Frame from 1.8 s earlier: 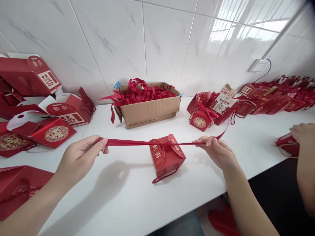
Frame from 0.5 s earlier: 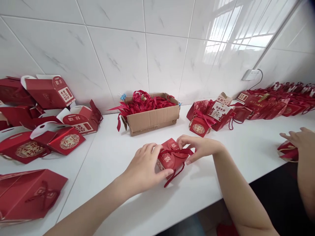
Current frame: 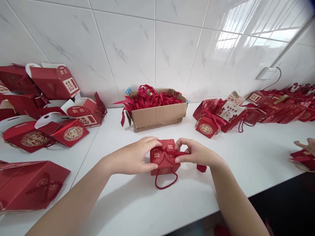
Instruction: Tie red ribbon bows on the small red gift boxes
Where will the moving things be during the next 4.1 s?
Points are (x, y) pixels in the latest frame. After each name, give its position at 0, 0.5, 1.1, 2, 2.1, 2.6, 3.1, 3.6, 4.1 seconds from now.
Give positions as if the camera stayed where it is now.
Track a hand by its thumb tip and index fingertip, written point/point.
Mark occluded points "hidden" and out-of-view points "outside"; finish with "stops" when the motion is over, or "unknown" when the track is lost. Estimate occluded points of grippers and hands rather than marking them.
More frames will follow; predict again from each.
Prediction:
small red gift box with cord handle: (165, 157) (164, 158) (165, 157) (167, 160) (167, 160) (170, 161) stops
red satin ribbon: (166, 151) (166, 151) (166, 151) (171, 155) (171, 154) (174, 151) (170, 150) (168, 149) (167, 149)
left hand: (159, 162)/(164, 150) (160, 154)/(161, 151) (157, 150)/(152, 155) (157, 155)/(153, 158) (158, 155)/(154, 158) (160, 157)/(156, 162) (164, 158)/(158, 160) (169, 140)/(168, 147) (163, 137)/(163, 143)
right hand: (174, 160)/(177, 152) (170, 156)/(167, 150) (174, 150)/(184, 154) (187, 152)/(188, 162) (189, 145)/(187, 155) (188, 134)/(182, 141) (172, 146)/(168, 141) (167, 150)/(172, 144) (170, 145)/(168, 145)

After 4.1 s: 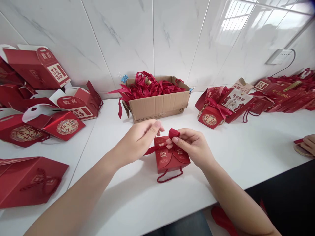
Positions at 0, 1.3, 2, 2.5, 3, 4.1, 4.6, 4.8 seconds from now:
small red gift box with cord handle: (172, 154) (170, 157) (172, 158) (170, 158) (168, 157) (167, 154) stops
left hand: (165, 129)/(165, 136) (163, 140)/(166, 146) (169, 144)/(164, 139) (169, 146)/(170, 140) (171, 146)/(174, 143) (169, 140)/(169, 137) (169, 140)/(168, 128) (168, 140)/(165, 124)
right hand: (173, 138)/(170, 138) (170, 147)/(163, 154) (171, 141)/(174, 153) (170, 140)/(178, 133) (170, 142)/(172, 138) (171, 143)/(172, 139) (168, 149)/(173, 150) (169, 144)/(170, 148)

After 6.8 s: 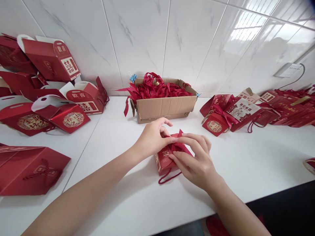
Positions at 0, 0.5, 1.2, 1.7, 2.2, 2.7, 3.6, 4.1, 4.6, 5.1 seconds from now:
red satin ribbon: (176, 145) (176, 146) (176, 154) (168, 151) (164, 148) (164, 148) stops
left hand: (179, 138)/(173, 128) (178, 138)/(173, 128) (168, 134)/(165, 134) (157, 152)/(161, 153) (163, 152)/(165, 151) (169, 150)/(165, 147) (159, 148)/(169, 138) (158, 145)/(165, 135) (154, 145)/(164, 135) (160, 143)/(153, 139)
right hand: (174, 153)/(177, 158) (173, 157)/(177, 163) (186, 145)/(187, 120) (175, 159)/(182, 127) (176, 150)/(175, 143) (169, 153)/(165, 143) (180, 147)/(177, 143) (183, 146)/(186, 148) (188, 140)/(188, 139) (171, 149)/(169, 145)

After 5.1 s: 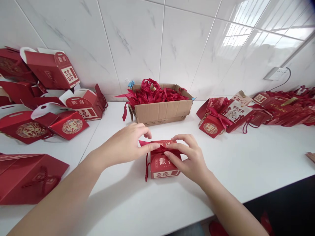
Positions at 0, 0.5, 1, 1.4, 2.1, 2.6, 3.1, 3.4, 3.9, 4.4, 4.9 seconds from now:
left hand: (157, 146)/(151, 142) (160, 150)/(153, 148) (164, 149)/(160, 157) (163, 143)/(156, 150) (154, 152)/(153, 151) (157, 148)/(151, 152) (156, 142)/(151, 146) (158, 150)/(154, 152) (153, 148)/(155, 151) (152, 145)/(154, 134) (149, 145)/(151, 137)
right hand: (168, 152)/(166, 148) (166, 155)/(164, 155) (167, 155)/(169, 152) (167, 154)/(165, 148) (179, 159)/(189, 161) (188, 159)/(198, 168) (188, 132)/(190, 150) (179, 145)/(188, 158) (176, 149)/(186, 159) (178, 152)/(177, 156) (184, 147)/(196, 155)

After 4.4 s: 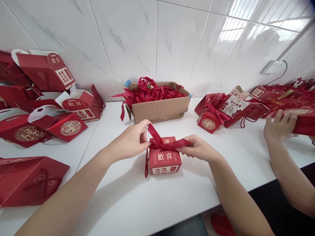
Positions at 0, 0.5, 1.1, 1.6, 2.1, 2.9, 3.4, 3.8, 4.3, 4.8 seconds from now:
small red gift box with cord handle: (165, 157) (164, 155) (162, 157) (159, 160) (159, 160) (166, 151) (170, 150) stops
red satin ribbon: (163, 146) (163, 145) (155, 145) (154, 143) (158, 142) (169, 143) stops
left hand: (150, 143)/(152, 133) (148, 143)/(149, 135) (150, 146)/(151, 137) (151, 151)/(153, 139) (147, 147)/(149, 141) (166, 151)/(166, 146) (166, 152)/(168, 144) (163, 152)/(165, 145) (166, 144)/(166, 142) (165, 144)/(166, 143)
right hand: (176, 149)/(175, 153) (181, 144)/(194, 150) (157, 146)/(159, 147) (159, 142)/(165, 147) (162, 142)/(166, 147) (168, 135)/(173, 140) (170, 145)/(173, 146) (173, 145)/(174, 148) (174, 145)/(173, 148) (180, 148)/(173, 150)

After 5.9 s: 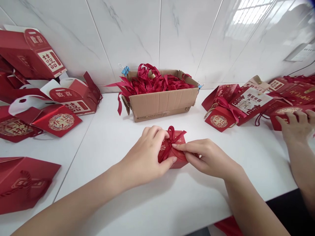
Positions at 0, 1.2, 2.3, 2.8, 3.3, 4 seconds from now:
small red gift box with cord handle: (173, 151) (169, 143) (168, 147) (169, 149) stops
left hand: (173, 156)/(170, 143) (170, 154)/(169, 140) (172, 149)/(170, 147) (168, 144)/(167, 149) (167, 145)/(166, 148) (166, 146)/(164, 150)
right hand: (188, 153)/(173, 149) (180, 139)/(176, 130) (182, 136)/(182, 139) (184, 139)/(182, 142) (185, 137)/(184, 140) (186, 136)/(186, 140)

